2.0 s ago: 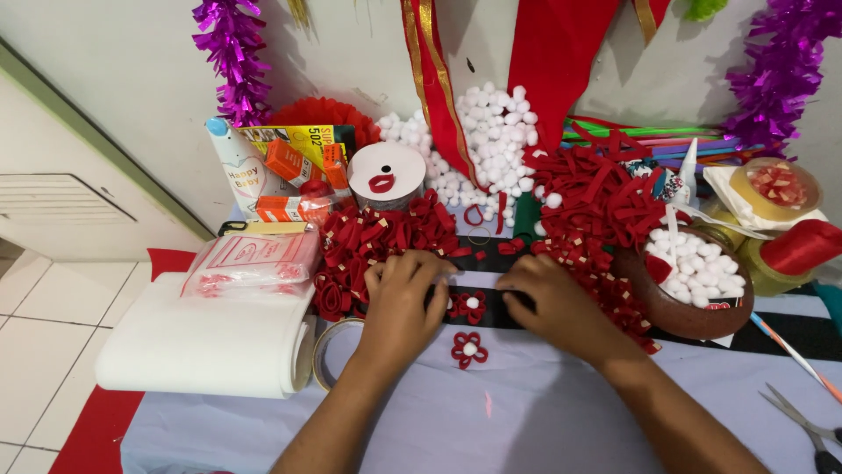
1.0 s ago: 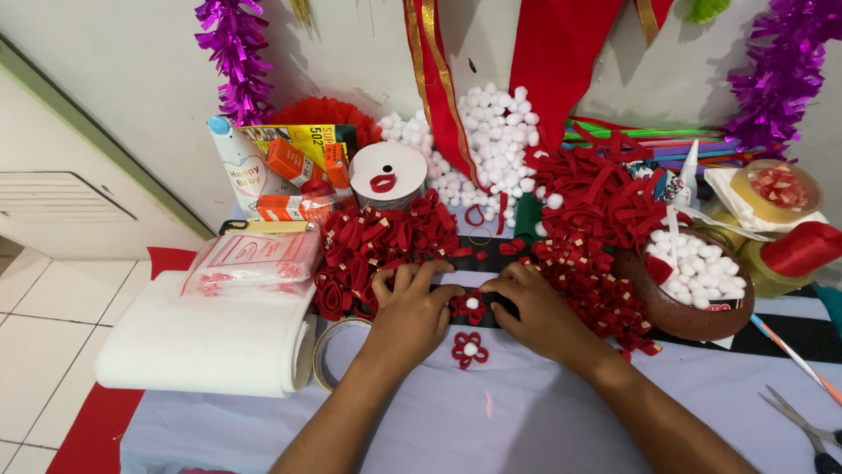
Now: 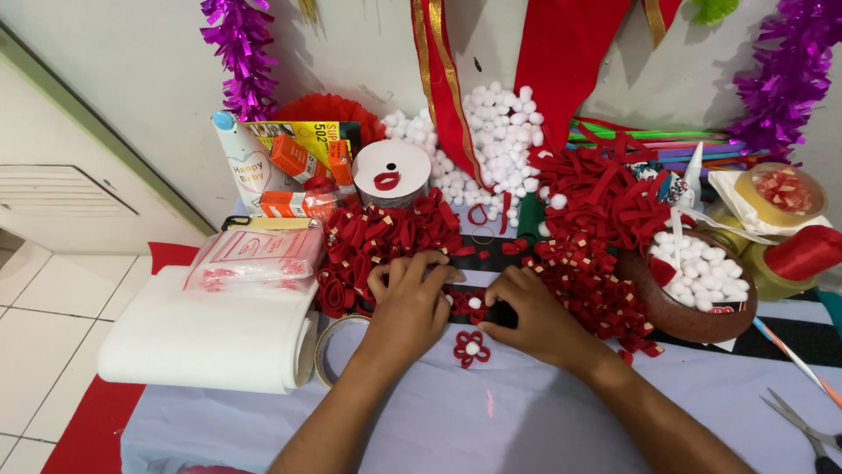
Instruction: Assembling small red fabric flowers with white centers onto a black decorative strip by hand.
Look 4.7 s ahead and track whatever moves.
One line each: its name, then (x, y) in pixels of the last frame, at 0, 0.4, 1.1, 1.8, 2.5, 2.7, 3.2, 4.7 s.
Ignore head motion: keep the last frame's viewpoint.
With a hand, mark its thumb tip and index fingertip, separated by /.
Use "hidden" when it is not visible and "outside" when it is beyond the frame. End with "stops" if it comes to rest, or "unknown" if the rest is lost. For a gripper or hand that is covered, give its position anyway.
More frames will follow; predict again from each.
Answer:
left hand: (438, 297)/(457, 282) (439, 297)/(455, 282) (437, 298)/(452, 289) (432, 288)/(440, 300) (429, 287)/(443, 294) (430, 287)/(443, 294) (427, 288)/(447, 280) (453, 364)/(429, 347)
right hand: (485, 324)/(490, 309) (479, 318)/(484, 293) (478, 320)/(479, 281) (500, 307)/(491, 283) (505, 301)/(492, 282) (506, 300)/(493, 281) (511, 293)/(511, 286) (481, 353)/(482, 349)

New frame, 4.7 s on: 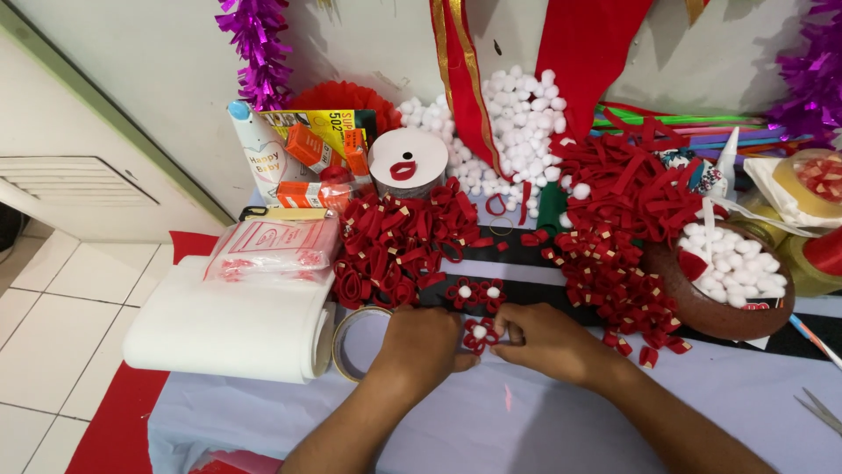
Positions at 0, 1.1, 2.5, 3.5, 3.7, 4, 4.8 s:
red fabric loop flower: (479, 334) (480, 341) (488, 350) (483, 351) (465, 336) (459, 324) (466, 324)
white pom-pom: (479, 332) (481, 337) hidden hidden hidden hidden (435, 373)
left hand: (469, 357)/(446, 339) (473, 332)/(466, 335) (468, 323)/(464, 315) (495, 377)/(476, 342) (473, 358)/(468, 349) (447, 332)/(444, 320) (439, 310)/(444, 314)
right hand: (498, 347)/(500, 343) (492, 342)/(497, 340) (504, 350)/(505, 355) (494, 345)/(494, 353) (496, 340)/(492, 344) (483, 341)/(487, 338) (471, 331)/(474, 321)

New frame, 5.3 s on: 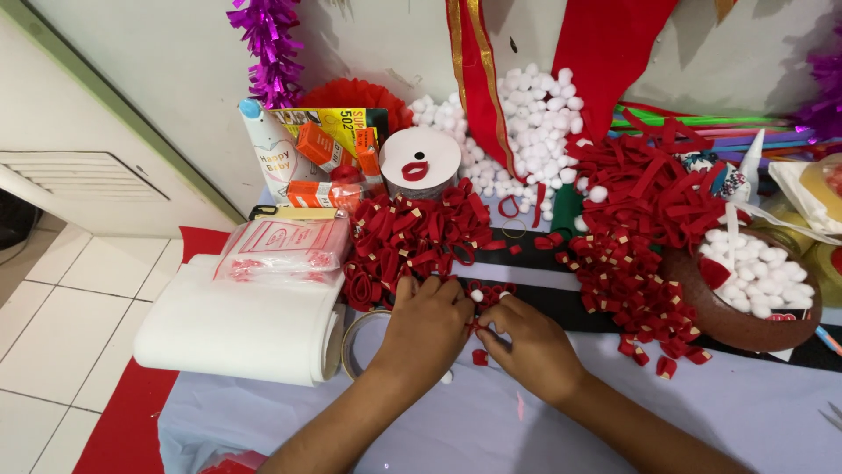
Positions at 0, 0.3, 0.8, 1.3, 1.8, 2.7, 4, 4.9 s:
red fabric petal loop: (479, 357) (479, 357) (480, 359) (485, 377) (486, 360) (486, 360) hidden hidden
left hand: (461, 315)/(459, 319) (462, 316)/(457, 319) (458, 324)/(457, 322) (460, 367)/(458, 357) (477, 376)/(481, 361) (477, 362)/(479, 352) (476, 343)/(465, 347) (467, 344)/(461, 333)
right hand: (482, 332)/(488, 327) (486, 335)/(490, 328) (495, 368)/(493, 363) (495, 374)/(501, 377) (502, 350)/(492, 346) (499, 346)/(492, 339) (496, 339)/(493, 336) (502, 333)/(499, 316)

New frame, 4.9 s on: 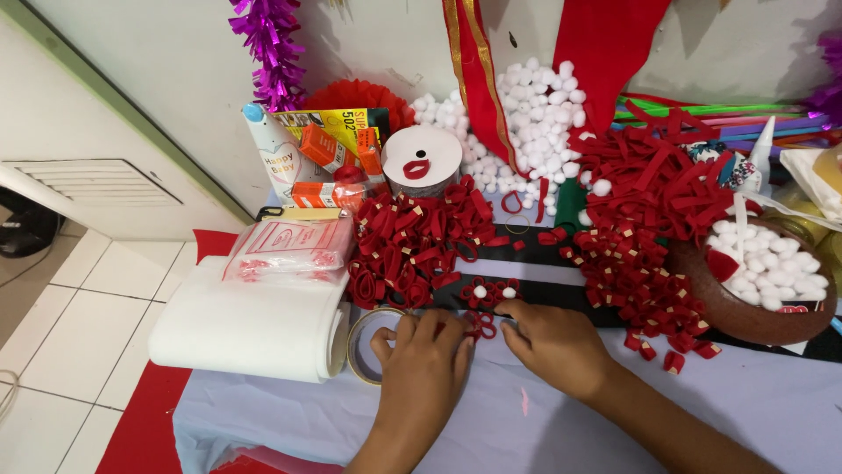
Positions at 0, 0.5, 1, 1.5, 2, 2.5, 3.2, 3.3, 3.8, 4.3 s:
white pom-pom: hidden hidden (450, 371) (455, 356) (461, 340) (478, 324) stops
left hand: (469, 340)/(462, 330) (458, 345)/(458, 326) (451, 380)/(450, 347) (468, 368)/(475, 345) (462, 348)/(459, 332) (477, 327)/(476, 321) (460, 352)/(454, 344) (459, 353)/(453, 348) (463, 370)/(470, 348) (472, 365)/(474, 351)
right hand: (504, 330)/(501, 313) (507, 326)/(498, 313) (527, 293)/(517, 287) (509, 320)/(499, 319) (508, 321)/(498, 319) (510, 320)/(500, 321) (498, 333)/(482, 320) (500, 330)/(474, 314) (498, 332)/(481, 325) (498, 333)/(481, 327)

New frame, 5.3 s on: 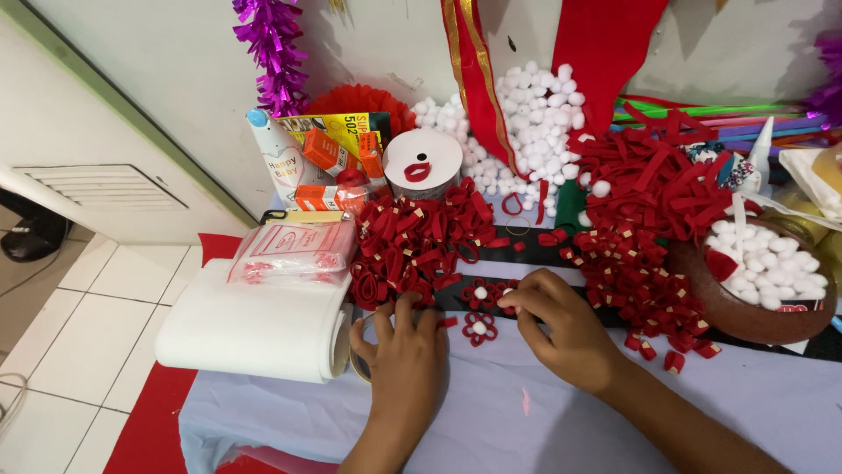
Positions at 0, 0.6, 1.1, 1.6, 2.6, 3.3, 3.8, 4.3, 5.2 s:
red fabric petal loop: hidden hidden hidden hidden (550, 333) (522, 336) (534, 340) (547, 344) (526, 344)
left hand: (435, 327)/(433, 324) (459, 320)/(458, 311) (568, 294)/(549, 275) (530, 269)/(531, 261) (513, 261)/(518, 251) (533, 287)/(533, 279) (522, 330)/(507, 331) (539, 347)/(537, 345) (494, 375)/(489, 366)
right hand: (518, 309)/(497, 303) (610, 243)/(592, 233) (614, 290)/(605, 293) (611, 272)/(614, 275) (549, 327)/(536, 322) (610, 292)/(600, 290) (614, 280)/(601, 288) (584, 317)/(566, 326) (537, 347)/(540, 356)

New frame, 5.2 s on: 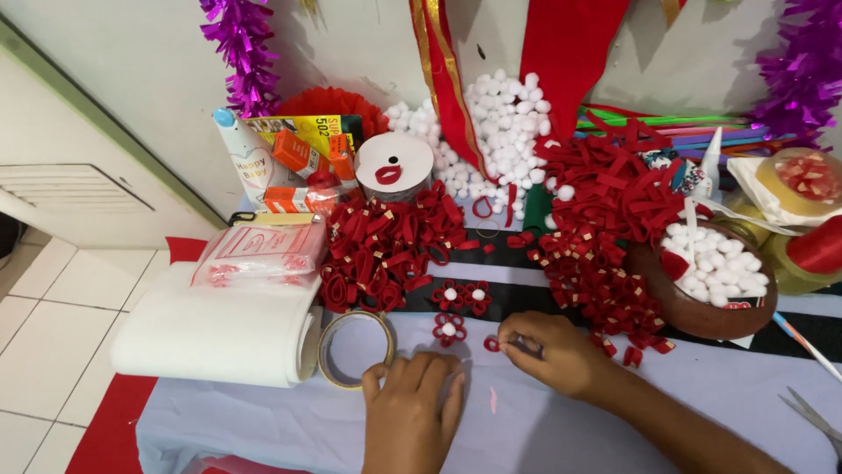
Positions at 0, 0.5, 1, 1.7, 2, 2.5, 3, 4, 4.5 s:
red fabric petal loop: (492, 344) (485, 347) (467, 355) stops
red fabric petal loop: hidden hidden hidden hidden hidden hidden (500, 355) (496, 345) (477, 352)
left hand: (460, 374)/(456, 366) (482, 414)/(479, 381) (452, 386)/(453, 372) (463, 368)/(456, 340) (462, 368)/(456, 361) (460, 367)/(459, 359) (463, 366)/(465, 355) (465, 359)/(468, 353) (463, 360)/(459, 358)
right hand: (504, 347)/(507, 355) (501, 362)/(488, 355) (479, 359)/(470, 361) (584, 282)/(572, 277) (555, 301)/(564, 287) (540, 313)/(544, 309) (518, 344)/(501, 349) (504, 349)/(499, 348) (487, 349)/(485, 358)

